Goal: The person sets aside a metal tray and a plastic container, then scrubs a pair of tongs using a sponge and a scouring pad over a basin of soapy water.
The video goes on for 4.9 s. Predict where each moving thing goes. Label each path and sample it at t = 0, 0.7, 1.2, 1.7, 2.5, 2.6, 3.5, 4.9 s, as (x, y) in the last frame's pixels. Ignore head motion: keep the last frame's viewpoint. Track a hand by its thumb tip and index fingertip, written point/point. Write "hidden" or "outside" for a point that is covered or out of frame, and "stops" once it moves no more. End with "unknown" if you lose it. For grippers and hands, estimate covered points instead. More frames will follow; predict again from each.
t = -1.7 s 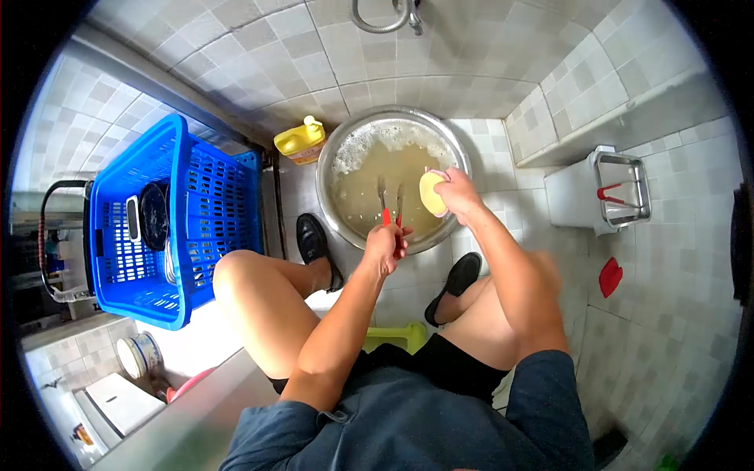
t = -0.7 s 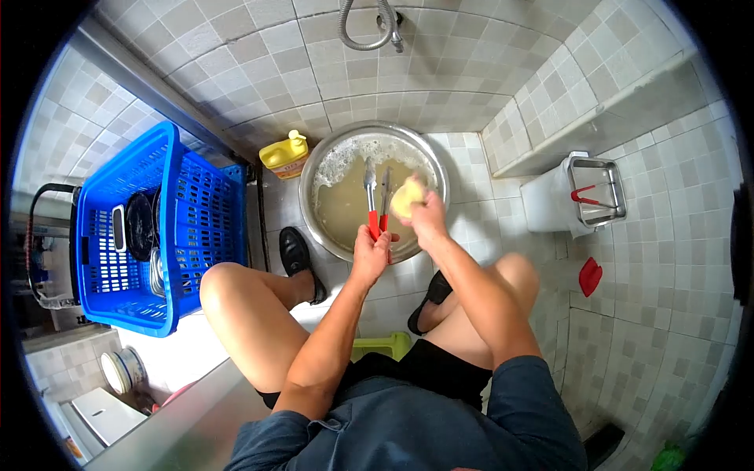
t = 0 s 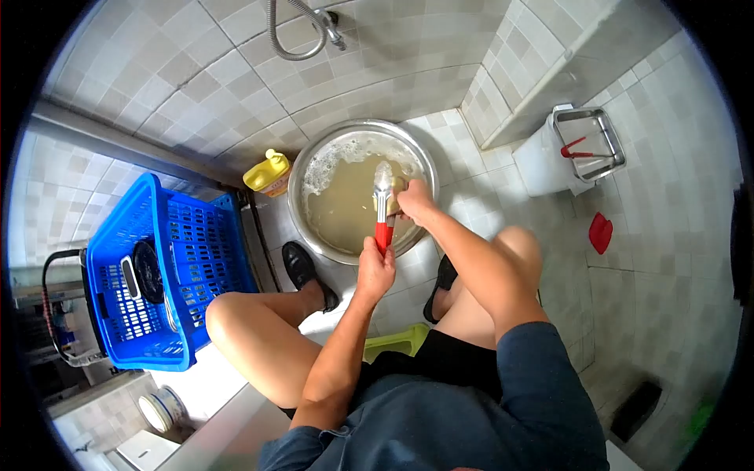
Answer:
metal tongs with red handles: (384, 213) (352, 222) (352, 222) (367, 230) (365, 220) (360, 219) (359, 213) (371, 221)
yellow sponge with steel scouring pad: (398, 197) (385, 203) (377, 205) (375, 196) (393, 209) (396, 213) (370, 234) (382, 200)
left hand: (389, 246)/(380, 246) (360, 241)/(353, 246) (360, 233)/(355, 245) (374, 238)/(366, 245) (369, 239)/(360, 250) (365, 238)/(356, 250) (361, 223)/(366, 237) (365, 230)/(371, 247)
right hand: (395, 192)/(396, 193) (388, 207)/(389, 195) (378, 201)/(380, 196) (370, 203)/(371, 193) (398, 194)/(393, 199) (396, 200)/(392, 202) (359, 222)/(356, 224) (385, 184)/(381, 186)

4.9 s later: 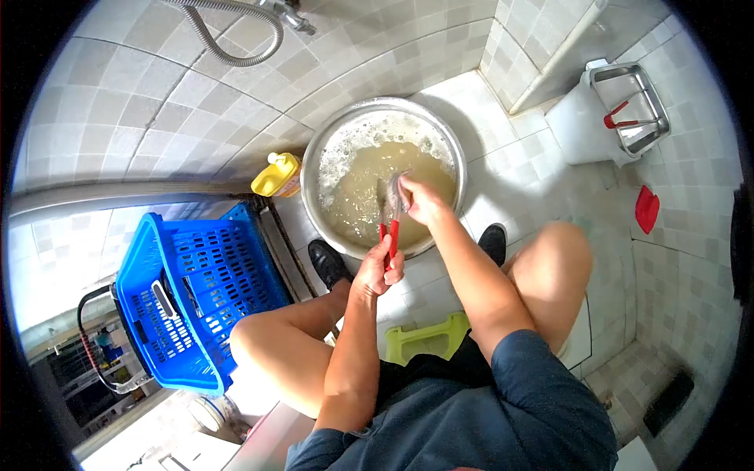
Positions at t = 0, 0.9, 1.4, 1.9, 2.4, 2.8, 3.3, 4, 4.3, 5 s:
metal tongs with red handles: (390, 223) (379, 214) (387, 222) (403, 232) (364, 216) (383, 207) (393, 214) (366, 191) (371, 188) (372, 200)
yellow sponge with steel scouring pad: (402, 192) (373, 226) (383, 216) (432, 189) (395, 202) (395, 201) (411, 190) (375, 201) (378, 209) (421, 204)
left hand: (385, 235)/(394, 252) (385, 234)/(390, 244) (401, 248)/(402, 256) (409, 259)/(410, 268) (373, 236)/(367, 236) (390, 241)/(379, 233) (395, 251)/(383, 241) (383, 239)/(372, 232) (385, 243)/(374, 237) (377, 220)/(371, 224)
right hand: (403, 174)/(399, 176) (383, 209)/(379, 215) (381, 201)/(381, 208) (422, 172)/(418, 173) (395, 192)/(392, 195) (388, 205)/(390, 207) (411, 181)/(407, 189) (368, 203)/(371, 207) (368, 203)/(374, 209) (408, 197)/(412, 193)

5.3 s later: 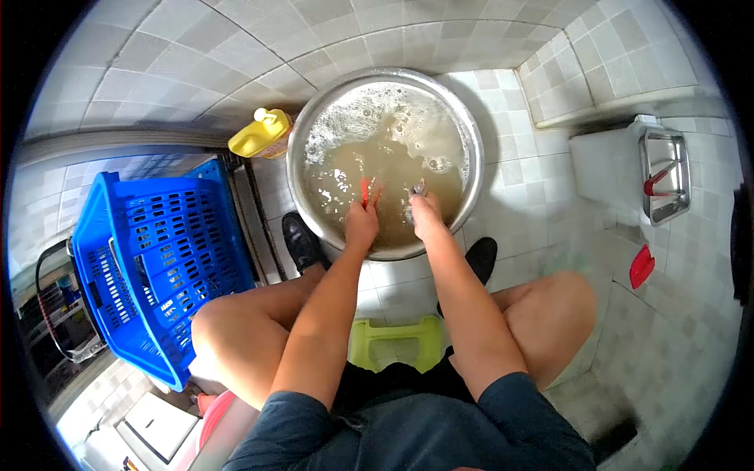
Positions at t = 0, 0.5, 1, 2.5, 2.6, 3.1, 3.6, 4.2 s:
metal tongs with red handles: (370, 188) (369, 178) (381, 216) (403, 256) (411, 253) (375, 225) (401, 244) (371, 225)
yellow sponge with steel scouring pad: (416, 201) (418, 185) (400, 204) (400, 221) (422, 198) (371, 240) (395, 236) (382, 237)
left hand: (371, 200)/(364, 205) (370, 197)/(370, 200) (400, 240)/(385, 238) (390, 281)/(397, 291) (396, 287)/(399, 299) (360, 262)/(379, 281) (381, 281)/(394, 302) (340, 260)/(373, 268)
right hand: (410, 196)/(409, 191) (419, 193)/(415, 186) (401, 188)/(390, 193) (410, 194)/(404, 203) (428, 177)/(420, 186) (393, 211)/(374, 233) (399, 214)/(393, 218) (370, 232)/(369, 237)

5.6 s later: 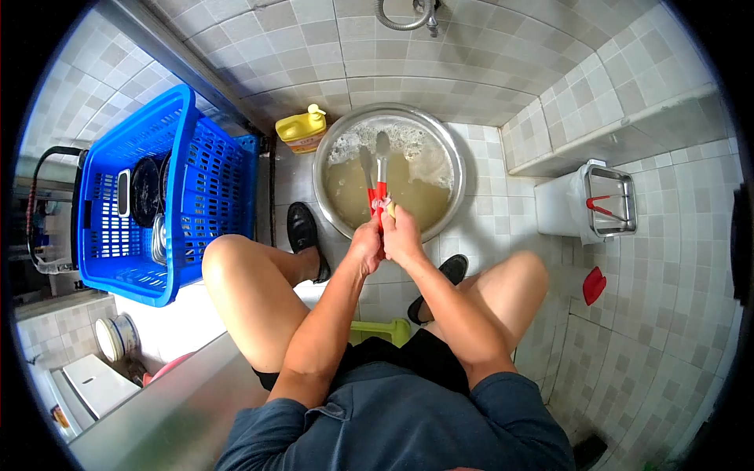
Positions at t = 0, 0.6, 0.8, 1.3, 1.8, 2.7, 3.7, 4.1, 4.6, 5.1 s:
metal tongs with red handles: (378, 187) (411, 220) (409, 216) (400, 188) (351, 197) (362, 196) (376, 193) (379, 192) stops
yellow sponge with steel scouring pad: (388, 207) (412, 192) (416, 186) (391, 198) (376, 222) (389, 232) (403, 208) (406, 209) (400, 205) hidden
left hand: (381, 211)/(395, 223) (409, 255)/(399, 259) (408, 248)/(403, 262) (389, 217)/(404, 231) (350, 178)/(359, 182) (379, 192)/(382, 195) (386, 200)/(377, 196) (387, 204)/(374, 201) (392, 193)/(394, 198) (392, 186)/(390, 196)
right hand: (382, 217)/(383, 220) (415, 180)/(411, 183) (419, 175)/(408, 181) (402, 184)/(395, 197) (371, 226)/(379, 223) (397, 198)/(391, 217) (405, 204)/(402, 207) (403, 210)/(404, 213) (399, 205)/(397, 210) (392, 229)/(402, 211)

